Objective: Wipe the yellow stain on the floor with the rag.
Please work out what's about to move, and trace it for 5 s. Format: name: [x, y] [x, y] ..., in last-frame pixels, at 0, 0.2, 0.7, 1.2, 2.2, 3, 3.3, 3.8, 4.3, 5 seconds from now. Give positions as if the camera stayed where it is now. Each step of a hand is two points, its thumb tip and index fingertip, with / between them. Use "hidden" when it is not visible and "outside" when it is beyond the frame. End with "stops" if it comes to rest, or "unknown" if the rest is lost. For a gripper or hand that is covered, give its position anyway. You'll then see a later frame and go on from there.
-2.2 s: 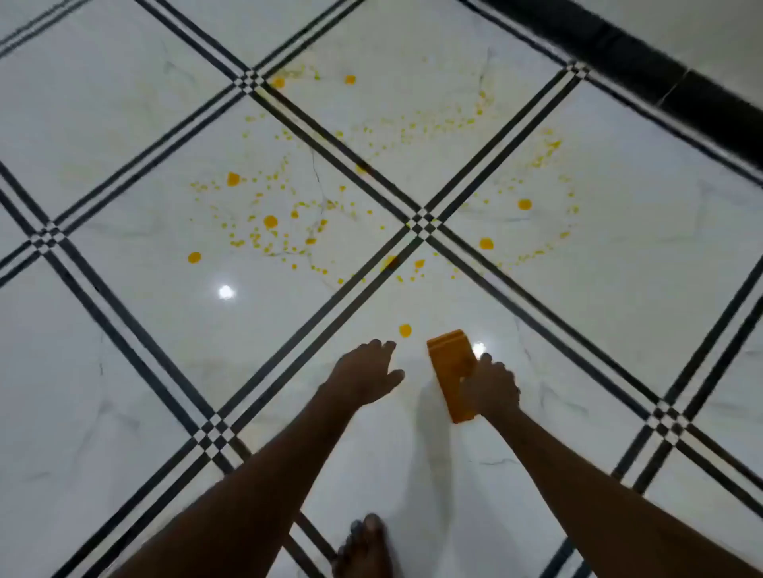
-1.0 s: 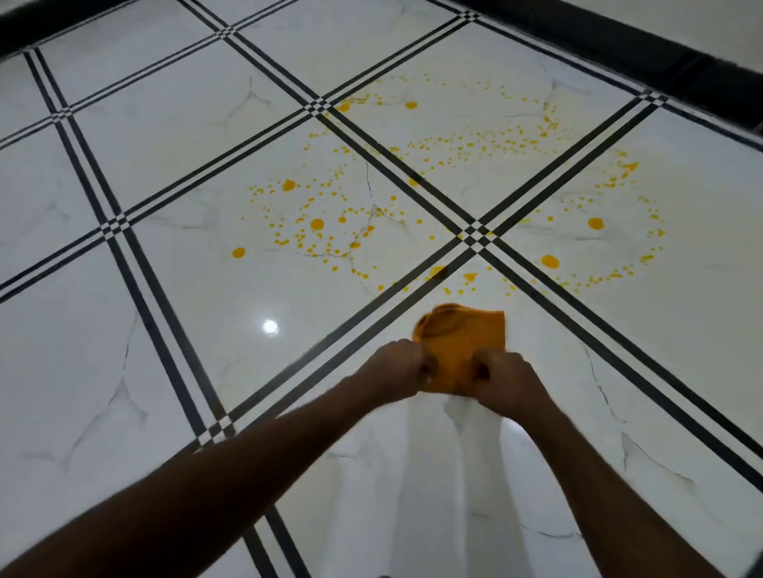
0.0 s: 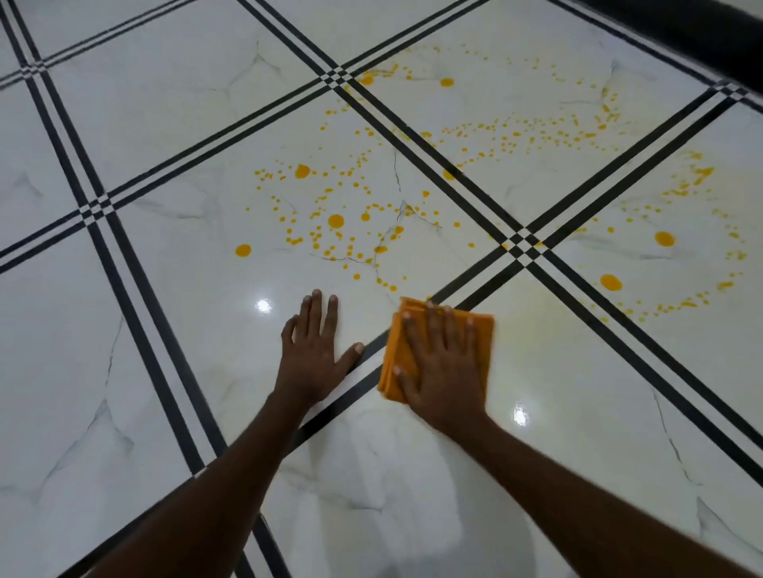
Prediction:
orange rag: [438, 354] [481, 295] [444, 316] [529, 330] [531, 261] [488, 254] [493, 269] [503, 257] [617, 301] [676, 286]
left hand: [357, 343]/[330, 302] [357, 343]/[328, 297] [369, 344]/[360, 302] [446, 354]/[411, 277] [486, 335]/[450, 274] [464, 327]/[413, 263] [460, 327]/[414, 262] [459, 328]/[417, 260] [496, 342]/[469, 271] [538, 274]/[505, 264]
right hand: [397, 367]/[412, 314] [443, 295]/[471, 256] [406, 325]/[424, 278] [490, 347]/[497, 294] [502, 268]/[504, 232] [457, 264]/[459, 226] [458, 273]/[467, 232] [474, 264]/[481, 227] [586, 302]/[596, 264] [718, 268]/[718, 276]

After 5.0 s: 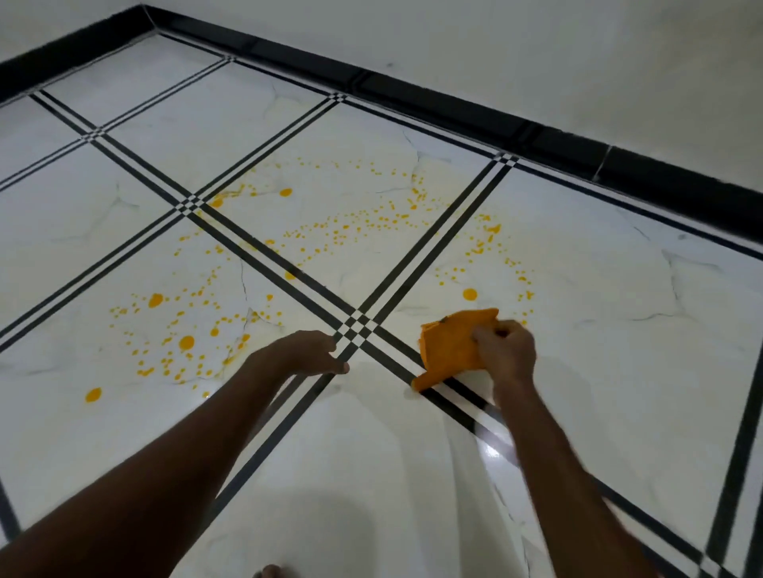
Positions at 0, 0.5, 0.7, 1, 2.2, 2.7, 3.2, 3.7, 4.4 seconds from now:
orange rag: [455, 346] [477, 346] [501, 366] [470, 325] [466, 254] [484, 233] [500, 271] [494, 294] [519, 303]
left hand: [348, 360]/[329, 353] [365, 339]/[357, 320] [386, 355]/[376, 314] [386, 366]/[378, 301] [405, 328]/[384, 259] [409, 328]/[384, 257] [426, 307]/[409, 245] stops
right hand: [481, 324]/[481, 331] [437, 346]/[448, 332] [466, 357]/[483, 327] [434, 330]/[449, 300] [436, 256]/[448, 235] [451, 229]/[466, 213] [472, 255]/[500, 239] [466, 278]/[493, 261] [487, 288]/[515, 269]

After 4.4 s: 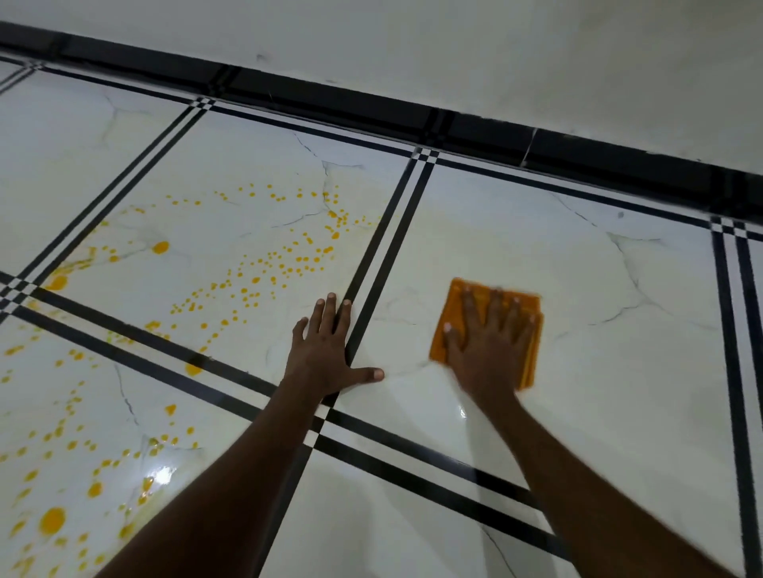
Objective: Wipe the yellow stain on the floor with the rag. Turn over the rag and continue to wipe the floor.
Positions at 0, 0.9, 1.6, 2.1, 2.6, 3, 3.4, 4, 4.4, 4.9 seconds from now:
orange rag: [488, 333] [387, 252] [394, 256] [378, 304] [353, 339] [317, 340] [283, 355] [247, 412] [60, 491] outside
left hand: [386, 370]/[344, 296] [356, 363]/[310, 290] [357, 364]/[311, 292] [313, 358]/[297, 319] [310, 418]/[273, 356] [282, 467]/[227, 424] [232, 526]/[158, 486] [98, 538]/[91, 488] outside/[22, 449] outside
right hand: [448, 324]/[472, 291] [352, 260]/[355, 231] [356, 262]/[367, 235] [341, 315]/[345, 279] [315, 353]/[317, 311] [278, 362]/[283, 323] [240, 383]/[246, 340] [220, 429]/[220, 431] [28, 450]/[7, 447] outside

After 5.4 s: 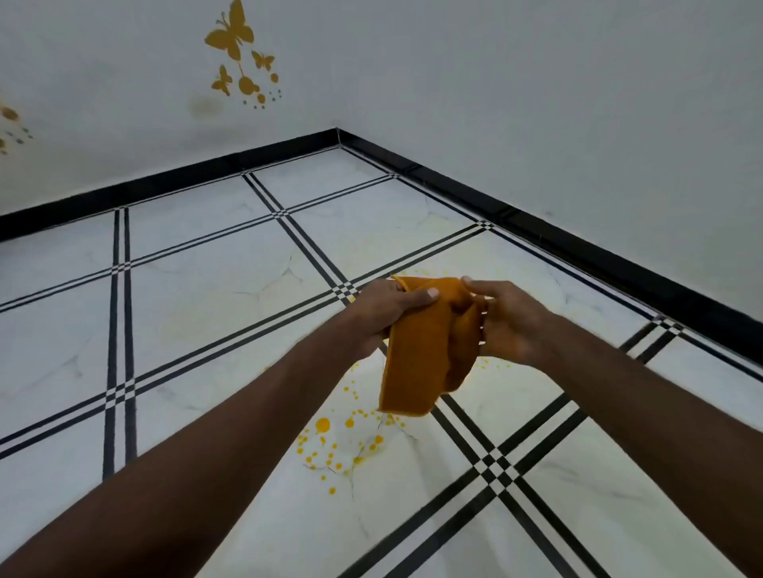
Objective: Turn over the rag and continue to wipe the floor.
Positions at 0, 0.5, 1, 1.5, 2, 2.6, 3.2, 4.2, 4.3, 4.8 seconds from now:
orange rag: [427, 342] [422, 329] [448, 319] [445, 318] [436, 387] [423, 458] [407, 479] [322, 452] [330, 458] [302, 475]
left hand: [440, 294]/[432, 296] [398, 289]/[374, 271] [411, 296]/[411, 284] [403, 296]/[408, 292] [392, 380]/[395, 373] [329, 450]/[326, 433] [295, 506]/[272, 462] [226, 484]/[195, 451] [231, 485]/[200, 451] [221, 494]/[194, 445]
right hand: [457, 288]/[446, 306] [454, 286]/[457, 276] [480, 296]/[483, 290] [483, 290]/[487, 291] [471, 376]/[466, 373] [405, 474]/[412, 435] [374, 490]/[396, 445] [301, 462]/[306, 430] [307, 471]/[315, 430] [274, 491]/[290, 444]

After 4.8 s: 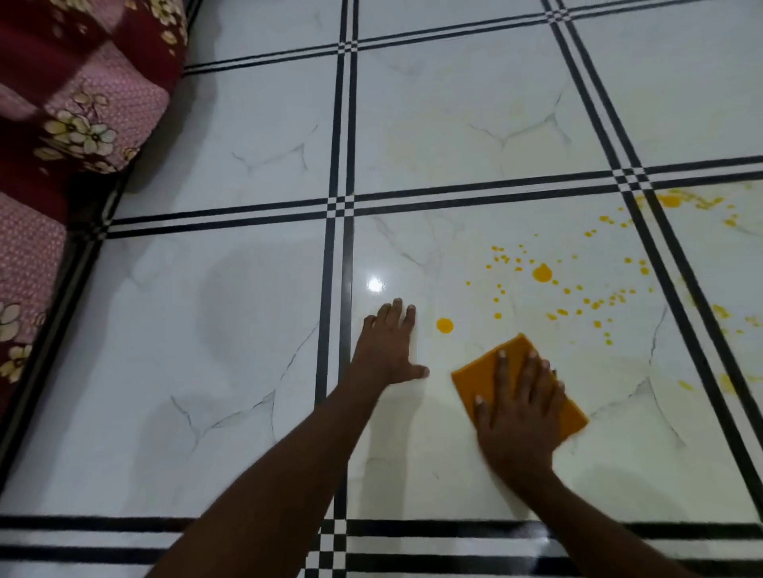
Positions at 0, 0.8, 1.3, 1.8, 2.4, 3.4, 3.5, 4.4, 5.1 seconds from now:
orange rag: [519, 399] [479, 308] [497, 282] [523, 265] [481, 292] [550, 308] [563, 277] [626, 337] [670, 331]
left hand: [427, 367]/[409, 303] [403, 359]/[390, 291] [405, 351]/[388, 279] [409, 349]/[387, 275] [411, 348]/[389, 273] [505, 333]/[486, 258] [504, 334]/[488, 259] [564, 349]/[558, 272] [563, 353]/[561, 274]
right hand: [484, 396]/[512, 356] [449, 321]/[460, 282] [465, 290]/[478, 256] [489, 267]/[509, 238] [445, 291]/[472, 257] [510, 307]/[535, 272] [533, 284]/[546, 250] [589, 338]/[605, 294] [624, 322]/[669, 293]

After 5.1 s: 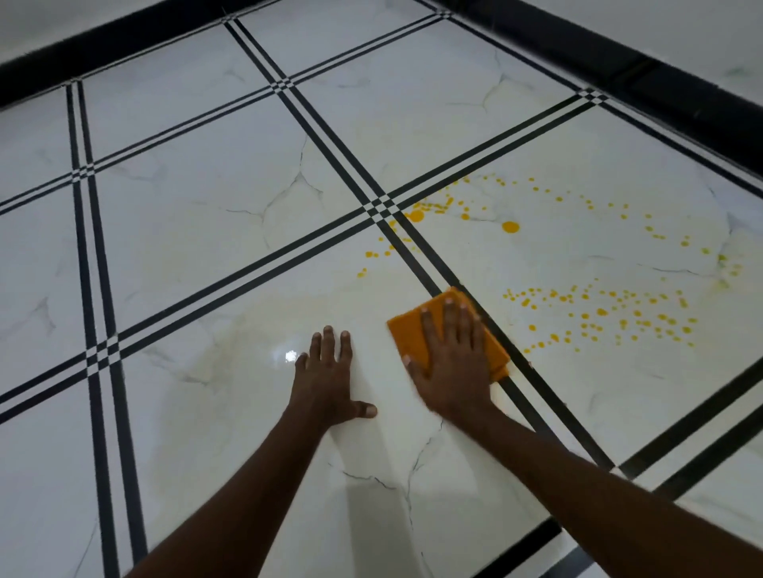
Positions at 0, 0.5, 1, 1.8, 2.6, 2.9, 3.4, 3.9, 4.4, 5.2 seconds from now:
orange rag: [449, 341] [462, 349] [460, 358] [442, 298] [415, 306] [363, 285] [385, 257] [393, 251] [420, 264] [455, 311]
left hand: [376, 408]/[343, 329] [401, 385]/[366, 312] [402, 385]/[367, 310] [334, 356]/[308, 289] [318, 358]/[300, 274] [320, 360]/[303, 276] [372, 314]/[339, 247] [372, 311]/[336, 245] [370, 314]/[342, 253] [378, 310]/[362, 270]
right hand: [411, 351]/[435, 305] [423, 356]/[450, 311] [425, 371]/[437, 319] [403, 304]/[427, 270] [380, 314]/[403, 272] [332, 299]/[337, 259] [349, 269]/[361, 232] [358, 259]/[375, 222] [393, 273]/[402, 236] [496, 319]/[508, 326]

